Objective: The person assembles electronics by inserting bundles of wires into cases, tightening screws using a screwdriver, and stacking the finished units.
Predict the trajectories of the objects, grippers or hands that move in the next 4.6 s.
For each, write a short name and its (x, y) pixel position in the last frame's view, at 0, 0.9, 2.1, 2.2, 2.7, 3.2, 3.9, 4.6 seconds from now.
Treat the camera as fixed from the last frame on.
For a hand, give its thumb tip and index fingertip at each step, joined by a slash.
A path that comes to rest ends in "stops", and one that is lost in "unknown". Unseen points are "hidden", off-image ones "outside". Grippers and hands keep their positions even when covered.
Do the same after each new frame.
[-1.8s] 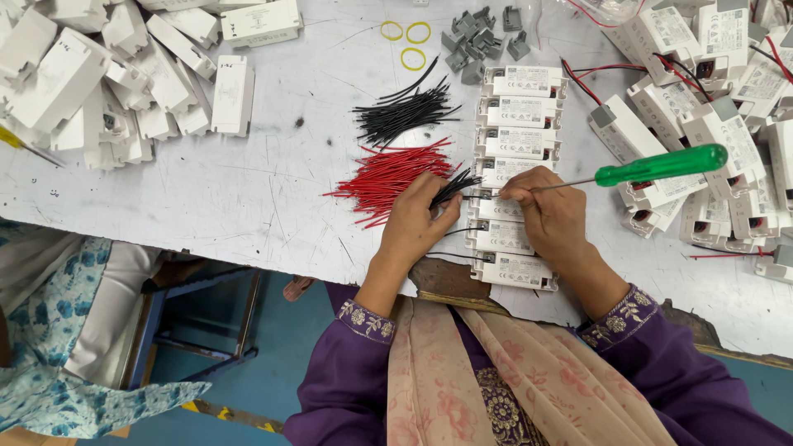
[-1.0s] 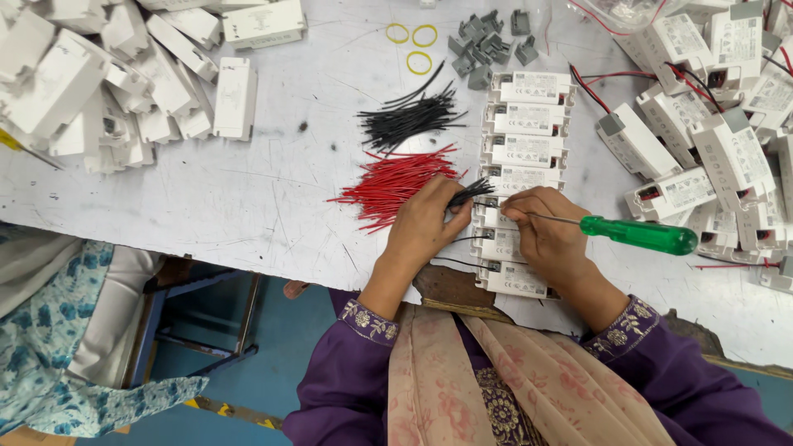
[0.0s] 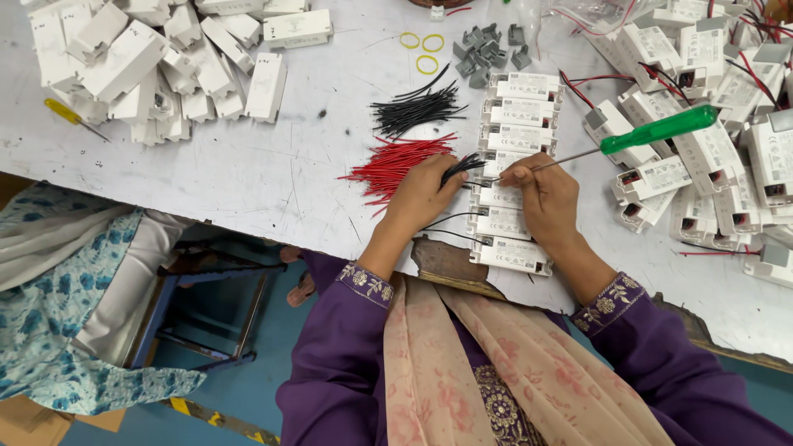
green-handled screwdriver: (627, 140) (626, 97) (621, 109) (618, 111) (597, 141) (591, 143) (611, 112) (652, 71)
small bundle of black wires: (460, 167) (456, 143) (459, 148) (460, 148) (468, 150) (468, 154) (453, 134) (458, 106)
left hand: (465, 175)/(456, 173) (467, 159)/(456, 151) (462, 159)/(459, 153) (464, 159)/(460, 153) (473, 158)/(465, 150) (473, 163)/(464, 155) (458, 141)/(449, 145) (463, 118)/(454, 114)
right hand: (517, 165)/(508, 177) (518, 141)/(507, 154) (516, 142)/(509, 157) (514, 143)/(508, 156) (506, 145)/(504, 151) (501, 147)/(499, 151) (515, 151)/(505, 161) (522, 104)/(514, 117)

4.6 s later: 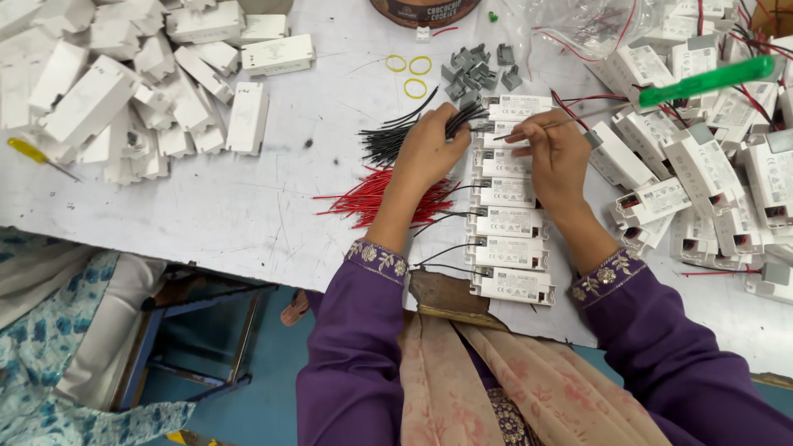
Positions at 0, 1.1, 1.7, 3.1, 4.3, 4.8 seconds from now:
green-handled screwdriver: (667, 93) (628, 124) (648, 114) (606, 130) (641, 96) (616, 96)
small bundle of black wires: (461, 118) (465, 121) (464, 122) (468, 139) (451, 117) (452, 87)
left hand: (466, 131)/(456, 125) (474, 126)/(460, 126) (479, 125)/(465, 131) (474, 146)/(461, 145) (455, 121)/(445, 125) (459, 95)/(450, 95)
right hand: (530, 121)/(520, 131) (513, 125)/(508, 134) (520, 123)/(506, 132) (504, 134)/(502, 139) (520, 117)/(507, 128) (509, 115)/(504, 123)

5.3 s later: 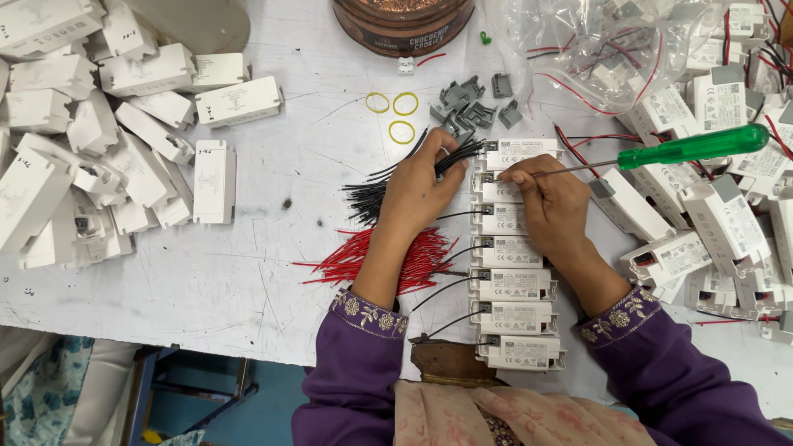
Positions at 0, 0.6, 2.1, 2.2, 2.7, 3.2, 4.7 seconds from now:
green-handled screwdriver: (649, 155) (645, 161) (628, 201) (626, 200) (627, 192) (679, 143) (630, 136)
small bundle of black wires: (456, 155) (462, 160) (470, 166) (470, 166) (474, 165) (450, 133) (469, 136)
left hand: (465, 161)/(452, 148) (469, 170)/(460, 164) (472, 178)/(468, 166) (472, 178)/(468, 166) (477, 176)/(472, 164) (452, 140)/(442, 143) (473, 148)/(459, 137)
right hand: (512, 168)/(507, 173) (508, 167)/(508, 171) (508, 176)/(503, 178) (508, 176)/(502, 178) (507, 174)/(501, 178) (527, 160)/(513, 167) (508, 138)/(505, 141)

